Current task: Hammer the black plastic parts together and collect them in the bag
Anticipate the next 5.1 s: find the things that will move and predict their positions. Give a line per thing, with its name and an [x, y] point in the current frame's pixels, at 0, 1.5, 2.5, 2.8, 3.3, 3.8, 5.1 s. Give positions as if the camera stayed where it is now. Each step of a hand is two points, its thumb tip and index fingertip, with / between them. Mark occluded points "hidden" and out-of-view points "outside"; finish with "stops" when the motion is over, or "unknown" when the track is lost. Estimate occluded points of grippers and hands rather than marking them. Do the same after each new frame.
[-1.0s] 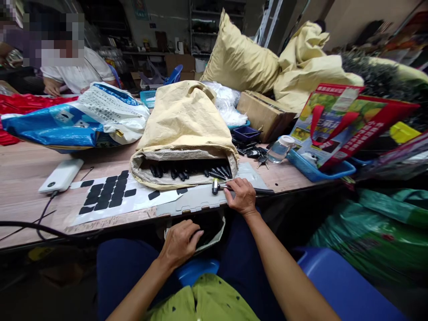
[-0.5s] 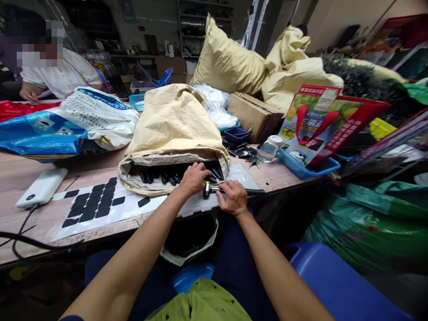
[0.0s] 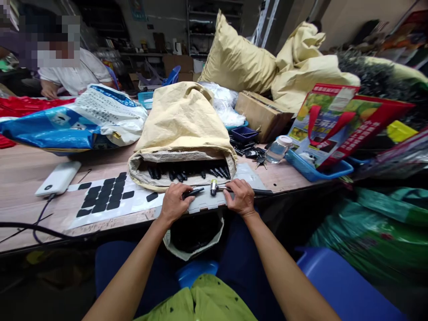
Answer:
left hand: [193, 194]/[192, 190] [193, 197]/[194, 192] [191, 193]/[194, 191] [191, 194]/[194, 192] [192, 195]/[194, 192] [193, 198]/[194, 193] [204, 175]/[200, 178]
right hand: [225, 190]/[225, 188] [222, 186]/[218, 183] [229, 184]/[227, 182] stops

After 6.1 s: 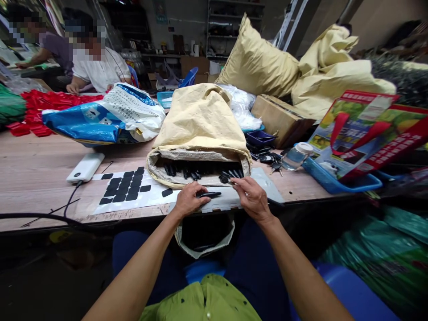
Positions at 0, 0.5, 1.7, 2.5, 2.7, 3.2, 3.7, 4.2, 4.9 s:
small hammer with black handle: [247, 190] [235, 198] [251, 190] stops
left hand: [209, 198]/[207, 193] [208, 198]/[206, 195] [204, 197]/[207, 193] [203, 197]/[206, 192] [202, 198]/[206, 192] [203, 196]/[207, 190] [202, 191]/[207, 189] [209, 196]/[209, 194] [206, 191]/[209, 187]
right hand: [237, 186]/[230, 179] [220, 194]/[213, 191] [238, 187]/[235, 185] stops

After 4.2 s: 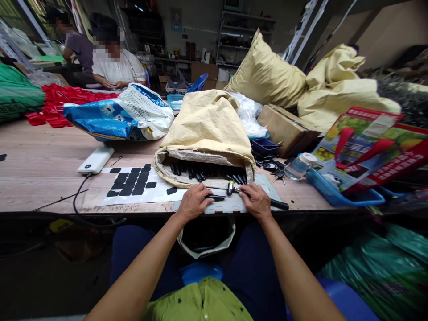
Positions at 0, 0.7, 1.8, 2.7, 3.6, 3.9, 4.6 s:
left hand: [213, 198]/[213, 196] [211, 192]/[213, 188] [199, 165]/[196, 166] [212, 199]/[212, 194] [212, 199]/[212, 194] [210, 199]/[211, 194] [208, 200]/[209, 194]

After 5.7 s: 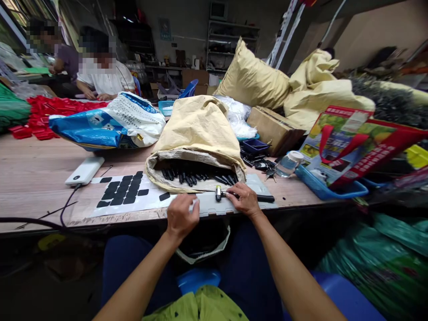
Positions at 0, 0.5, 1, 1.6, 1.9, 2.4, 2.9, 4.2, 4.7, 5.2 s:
small hammer with black handle: [243, 196] [243, 197] [246, 194] [228, 200] [234, 200] [246, 195] stops
left hand: [196, 200]/[197, 200] [190, 183]/[186, 187] [203, 201]/[201, 198] [205, 203]/[202, 198] [205, 203]/[203, 197] [201, 204]/[202, 198] [201, 204]/[202, 198] [199, 192]/[201, 197] [198, 191]/[198, 199] [194, 188]/[200, 192]
right hand: [228, 193]/[227, 193] [228, 193]/[228, 193] [233, 189]/[231, 188] [215, 195]/[208, 191] [219, 194]/[213, 190] [232, 192]/[228, 190] [235, 194]/[231, 191] [208, 199]/[206, 198] [207, 200]/[207, 199] [209, 206]/[211, 202]

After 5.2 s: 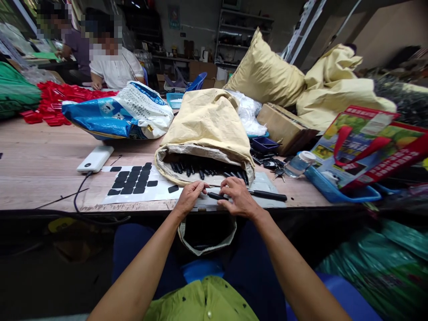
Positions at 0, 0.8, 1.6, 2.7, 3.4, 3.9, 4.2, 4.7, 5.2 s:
black plastic part: hidden hidden [211, 187] [218, 192] [218, 194] [220, 193] [218, 192] [217, 195] [218, 197]
left hand: [205, 182]/[209, 187] [202, 178]/[202, 181] [208, 189]/[207, 188] [217, 196]/[217, 191] [214, 190]/[215, 193] [216, 190]/[217, 191] [218, 197]/[217, 189] stops
right hand: [218, 201]/[220, 198] [243, 193]/[245, 189] [246, 189]/[247, 187] [238, 194]/[236, 189] [245, 189]/[243, 187] [223, 198]/[225, 188] [221, 196]/[222, 193] [219, 198]/[220, 195] [218, 201]/[221, 200]

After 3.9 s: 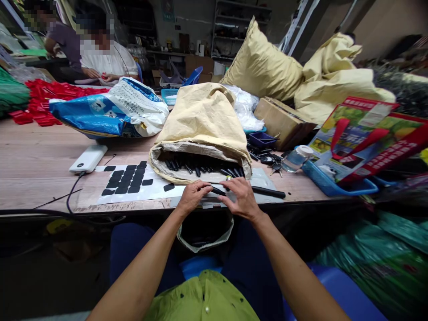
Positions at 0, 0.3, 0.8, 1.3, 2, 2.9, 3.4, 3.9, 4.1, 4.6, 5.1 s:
small hammer with black handle: [254, 189] [254, 189] [254, 189] [254, 189] [254, 189] [255, 190] [254, 187] [241, 198] [247, 197] [255, 190] [255, 190]
black plastic part: hidden hidden hidden hidden hidden [198, 180] [214, 189] [211, 189] [214, 188] [211, 189] [212, 193]
left hand: [212, 187]/[213, 188] [214, 194]/[213, 186] [211, 193]/[212, 188] [211, 195]/[212, 190] [207, 184]/[209, 184] [199, 183]/[196, 181] [212, 192]/[210, 188] [211, 192]/[211, 187] [211, 192]/[211, 188] [206, 192]/[208, 186] [205, 196]/[208, 189]
right hand: [220, 195]/[221, 185] [217, 193]/[218, 190] [216, 195]/[217, 192] [215, 198]/[218, 197] [216, 217]/[215, 211] [243, 188]/[244, 185] [245, 184]/[244, 180] [230, 194]/[225, 187] [236, 192]/[230, 185] [245, 188]/[241, 186] [246, 188]/[242, 186]

